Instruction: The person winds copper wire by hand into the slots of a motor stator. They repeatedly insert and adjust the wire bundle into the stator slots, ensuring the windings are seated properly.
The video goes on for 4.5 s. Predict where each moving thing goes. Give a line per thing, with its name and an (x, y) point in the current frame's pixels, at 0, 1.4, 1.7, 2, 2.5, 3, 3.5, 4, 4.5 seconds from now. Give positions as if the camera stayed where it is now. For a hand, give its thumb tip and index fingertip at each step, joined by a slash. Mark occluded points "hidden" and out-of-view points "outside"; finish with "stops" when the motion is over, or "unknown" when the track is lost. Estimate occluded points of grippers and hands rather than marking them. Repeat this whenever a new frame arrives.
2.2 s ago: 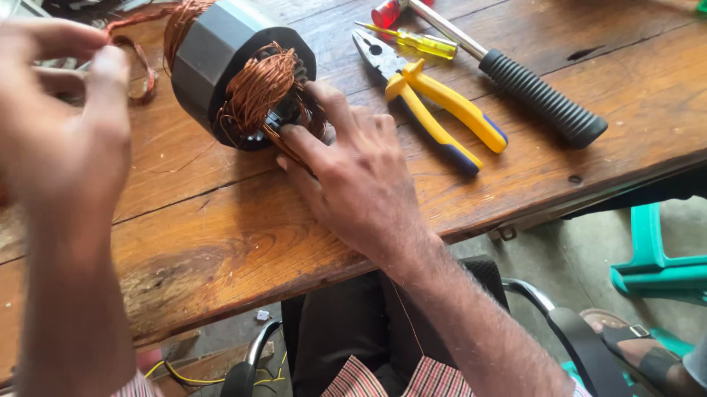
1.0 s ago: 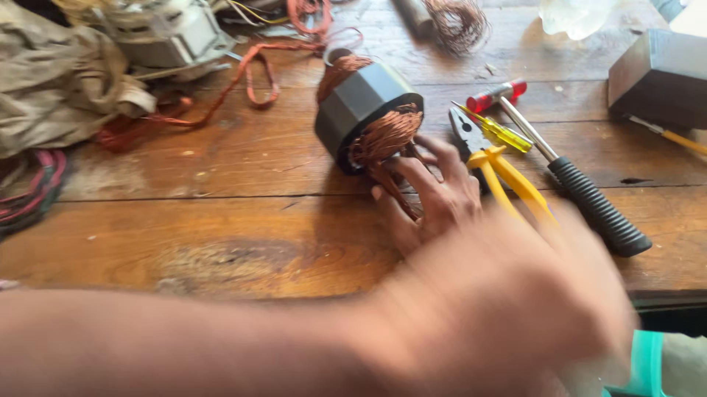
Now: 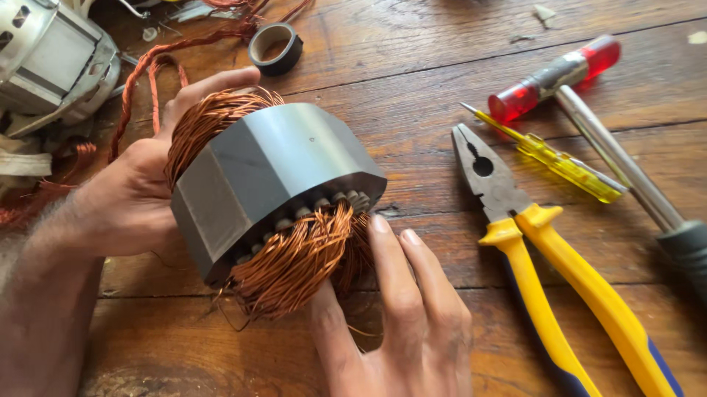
grey motor stator with copper windings: (276, 193) (296, 174) (297, 174) (296, 175) (294, 172) (293, 171) (289, 162) (297, 159) (291, 168)
left hand: (243, 226)/(272, 175) (277, 196)/(294, 154) (270, 182)/(280, 137) (266, 200)/(282, 169) (274, 190)/(284, 135) (268, 183)/(278, 135) (243, 164)/(261, 146) (206, 125)/(225, 140) (198, 121)/(229, 141)
right hand: (326, 308)/(314, 268) (353, 298)/(327, 248) (344, 311)/(323, 230) (342, 314)/(321, 200) (335, 299)/(320, 220) (345, 309)/(328, 249) (307, 280)/(339, 228) (317, 270)/(343, 264) (321, 290)/(336, 256)

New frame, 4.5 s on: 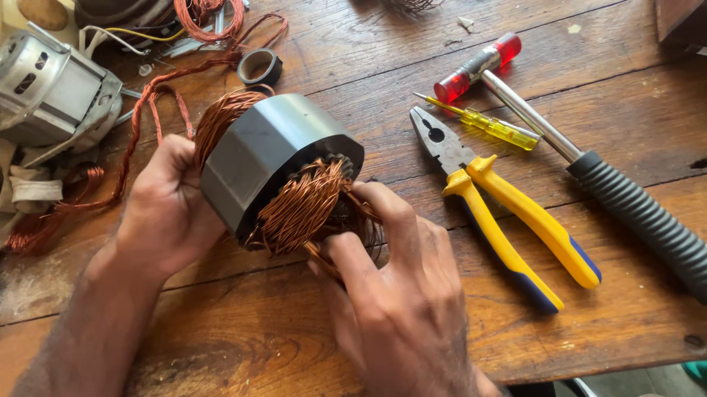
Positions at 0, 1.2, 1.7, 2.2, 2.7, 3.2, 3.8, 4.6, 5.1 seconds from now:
grey motor stator with copper windings: (282, 169) (291, 185) (279, 188) (269, 181) (268, 182) (273, 179) (284, 179) stops
left hand: (192, 141)/(222, 156) (244, 188)/(268, 174) (242, 193)/(263, 181) (217, 187)/(233, 179) (219, 194)/(236, 174) (228, 190)/(252, 180) (235, 184)/(253, 191) (236, 182)/(238, 196) (237, 189)/(240, 208)
right hand: (322, 265)/(331, 230) (318, 271)/(336, 230) (320, 272)/(313, 237) (319, 270)/(316, 234) (311, 269)/(313, 233) (316, 267)/(313, 231) (313, 267)/(317, 233) (308, 263)/(310, 213) (306, 265)/(310, 213)

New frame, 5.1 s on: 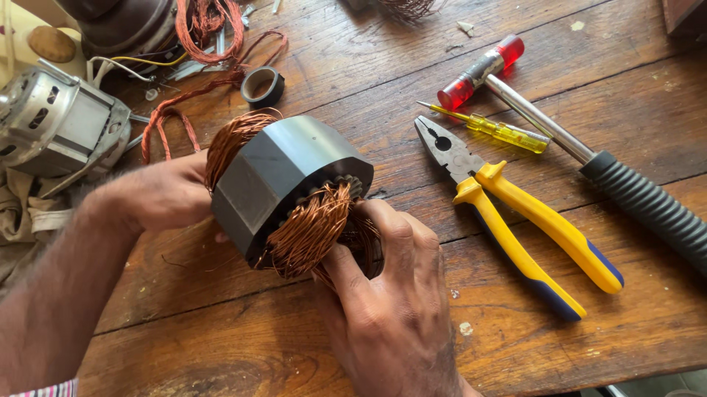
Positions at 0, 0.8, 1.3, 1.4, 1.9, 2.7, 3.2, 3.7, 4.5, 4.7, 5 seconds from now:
grey motor stator with copper windings: (289, 190) (280, 194) (283, 192) (285, 192) (276, 191) (246, 175) (251, 177) (267, 177) (274, 181) (285, 171) (309, 156)
left hand: (247, 204)/(250, 222) (238, 205)/(254, 210) (244, 198)/(274, 171) (244, 198)/(267, 170) (243, 207)/(255, 207) (229, 187)/(235, 174) (230, 193)/(237, 186) (231, 185)/(240, 176) (248, 192)/(261, 185) (254, 182)/(265, 160) (271, 175)/(285, 159)
right hand: (319, 278)/(321, 226) (326, 284)/(305, 247) (305, 293)/(318, 245) (301, 288)/(307, 239) (316, 273)/(304, 214) (311, 299)/(309, 248) (310, 289)/(305, 243) (315, 290)/(324, 223) (308, 269)/(325, 209) (319, 257)/(323, 191) (338, 246)/(346, 185)

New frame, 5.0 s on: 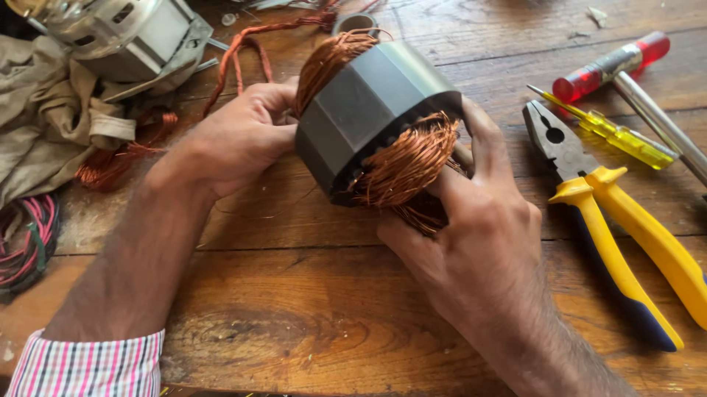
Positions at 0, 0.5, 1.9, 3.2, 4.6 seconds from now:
grey motor stator with copper windings: (377, 122) (389, 121) (361, 131) (325, 158) (299, 131)
left hand: (333, 134)/(345, 122) (342, 133)/(357, 123) (316, 139)/(334, 122) (282, 159)/(305, 136) (277, 111)/(286, 110)
right hand: (387, 221)/(410, 161) (394, 213)/(408, 166) (375, 222)/(372, 182) (361, 259)/(347, 192) (347, 257)/(334, 163)

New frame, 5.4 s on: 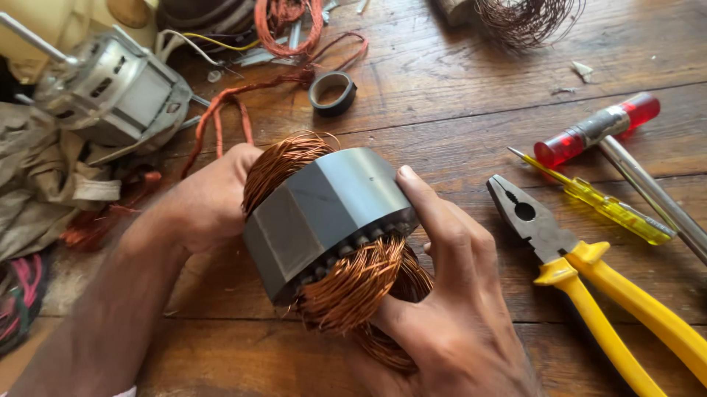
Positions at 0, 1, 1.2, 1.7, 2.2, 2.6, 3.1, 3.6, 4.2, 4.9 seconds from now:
left hand: (299, 207)/(309, 206) (304, 216)/(312, 213) (307, 217)/(312, 214) (292, 214)/(306, 204) (287, 213)/(303, 192) (276, 215)/(296, 196) (293, 215)/(308, 188) (293, 213)/(304, 191) (302, 211)/(316, 190) (287, 216)/(300, 194)
right hand: (350, 345)/(337, 281) (343, 333)/(344, 268) (350, 326)/(357, 262) (342, 341)/(338, 274) (346, 341)/(328, 270) (334, 344)/(336, 270) (340, 335)/(339, 265) (341, 337)/(337, 265) (358, 336)/(338, 269) (341, 322)/(347, 251)

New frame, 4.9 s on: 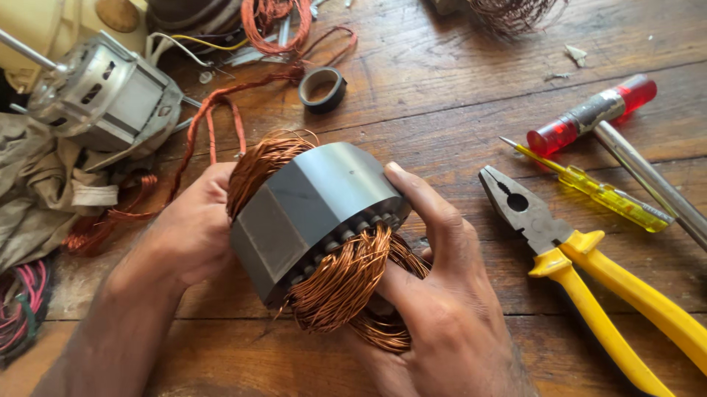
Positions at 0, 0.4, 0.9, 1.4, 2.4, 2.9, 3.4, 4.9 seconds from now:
left hand: (284, 215)/(297, 192) (283, 217)/(301, 200) (293, 223)/(305, 210) (295, 219)/(312, 195) (274, 219)/(303, 191) (251, 219)/(286, 202) (266, 217)/(288, 198) (267, 216)/(295, 194)
right hand: (340, 319)/(343, 248) (343, 322)/(338, 253) (349, 327)/(393, 244) (355, 337)/(352, 272) (340, 317)/(343, 247) (334, 318)/(351, 266) (332, 323)/(351, 249) (335, 320)/(333, 241)

